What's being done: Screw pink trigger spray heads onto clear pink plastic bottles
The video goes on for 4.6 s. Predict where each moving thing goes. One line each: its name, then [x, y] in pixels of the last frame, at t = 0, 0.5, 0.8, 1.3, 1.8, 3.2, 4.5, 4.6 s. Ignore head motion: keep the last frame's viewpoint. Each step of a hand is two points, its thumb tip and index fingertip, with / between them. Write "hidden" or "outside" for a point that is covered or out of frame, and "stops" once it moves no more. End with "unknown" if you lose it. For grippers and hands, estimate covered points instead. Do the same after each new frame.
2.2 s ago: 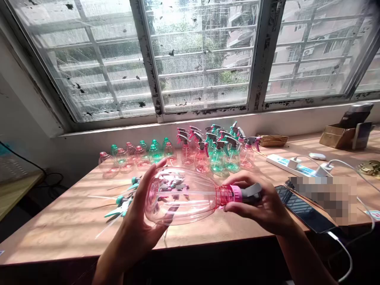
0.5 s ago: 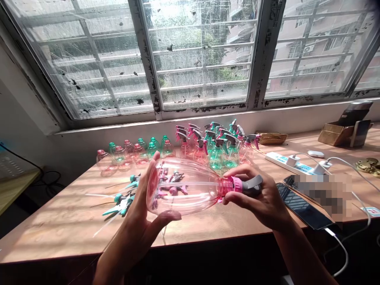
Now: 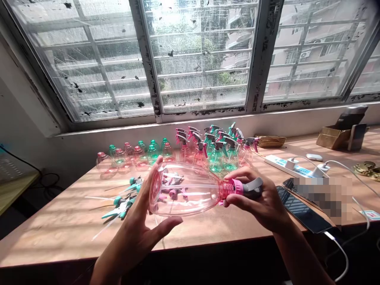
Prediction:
clear pink plastic bottle: [186, 189] [185, 193] [184, 194] [184, 191] [184, 187] [184, 179] [181, 176] [183, 175]
pink and grey trigger spray head: [248, 188] [248, 190] [247, 191] [249, 191] [246, 190] [235, 194] [239, 192] [240, 190]
left hand: [177, 213]/[157, 168] [178, 210]/[157, 166] [186, 223]/[146, 167] [183, 211]/[149, 167] [175, 206]/[149, 166] [182, 198]/[163, 170] [167, 196]/[153, 171] [168, 194]/[156, 173]
right hand: [223, 199]/[227, 185] [223, 199]/[226, 187] [223, 203]/[225, 187] [223, 203]/[226, 186] [220, 204]/[225, 186] [212, 201]/[217, 188] [214, 199]/[220, 184] [214, 197]/[221, 182]

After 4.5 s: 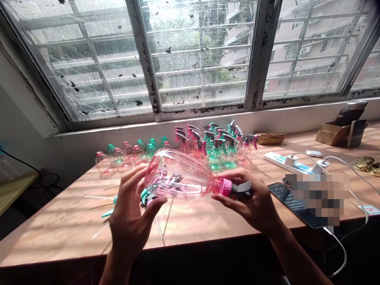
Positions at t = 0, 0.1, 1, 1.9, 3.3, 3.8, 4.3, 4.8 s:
clear pink plastic bottle: [179, 174] [181, 173] [183, 171] [187, 170] [179, 173] [180, 173] [180, 175] [179, 187]
pink and grey trigger spray head: [237, 189] [238, 187] [239, 184] [242, 182] [235, 188] [235, 188] [237, 188] [240, 190]
left hand: [165, 194]/[151, 169] [166, 192]/[153, 171] [179, 197]/[162, 168] [174, 191]/[167, 173] [167, 189]/[157, 164] [166, 193]/[157, 167] [155, 193]/[150, 179] [169, 212]/[152, 166]
right hand: [213, 197]/[219, 182] [213, 195]/[220, 180] [212, 189]/[221, 175] [216, 183]/[226, 171] [211, 197]/[217, 182] [210, 194]/[217, 180] [211, 196]/[218, 181] [212, 201]/[219, 183]

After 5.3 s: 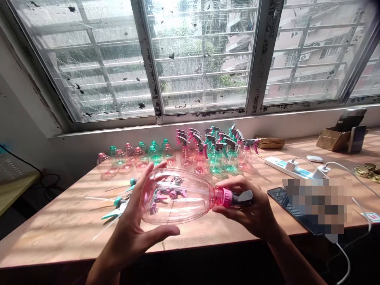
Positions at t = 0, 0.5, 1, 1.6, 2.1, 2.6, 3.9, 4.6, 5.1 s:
left hand: [178, 224]/[153, 166] [180, 220]/[159, 165] [183, 219]/[156, 164] [175, 212]/[152, 165] [177, 211]/[149, 165] [175, 214]/[149, 168] [182, 220]/[156, 164] [172, 214]/[146, 169] [171, 212]/[146, 168]

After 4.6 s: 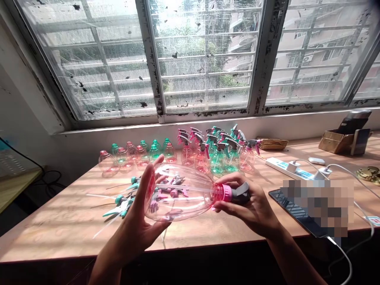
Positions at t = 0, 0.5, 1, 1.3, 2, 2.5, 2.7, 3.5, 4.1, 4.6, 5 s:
left hand: [174, 212]/[149, 167] [174, 210]/[149, 166] [176, 210]/[151, 165] [183, 219]/[158, 163] [177, 211]/[150, 166] [177, 210]/[152, 166] [183, 217]/[154, 166] [179, 212]/[155, 165] [177, 211]/[154, 166] [180, 212]/[152, 167] [183, 216]/[156, 167]

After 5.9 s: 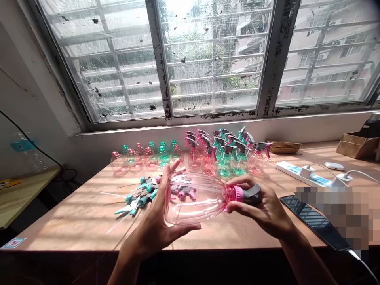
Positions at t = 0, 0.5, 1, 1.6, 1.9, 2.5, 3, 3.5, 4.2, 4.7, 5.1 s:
left hand: [198, 225]/[169, 165] [194, 218]/[170, 164] [194, 218]/[169, 165] [185, 207]/[167, 167] [196, 220]/[169, 164] [192, 216]/[171, 166] stops

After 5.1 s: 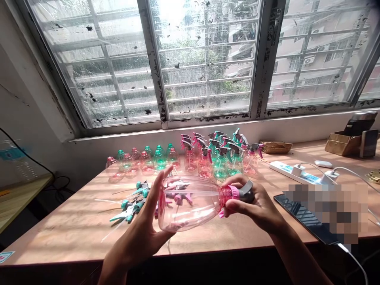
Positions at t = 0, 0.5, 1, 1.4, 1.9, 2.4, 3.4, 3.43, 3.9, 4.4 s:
pink and grey trigger spray head: [242, 193] [241, 193] [240, 194] [240, 195] [239, 194] [239, 194] [236, 196] [236, 196] [237, 197] [235, 198]
right hand: [223, 205]/[224, 191] [221, 207]/[223, 190] [221, 207]/[223, 191] [220, 207]/[223, 191] [219, 205]/[221, 189] [219, 204]/[221, 190] [216, 214]/[220, 193] [215, 214]/[220, 193] [217, 211]/[221, 194] [214, 214]/[218, 194]

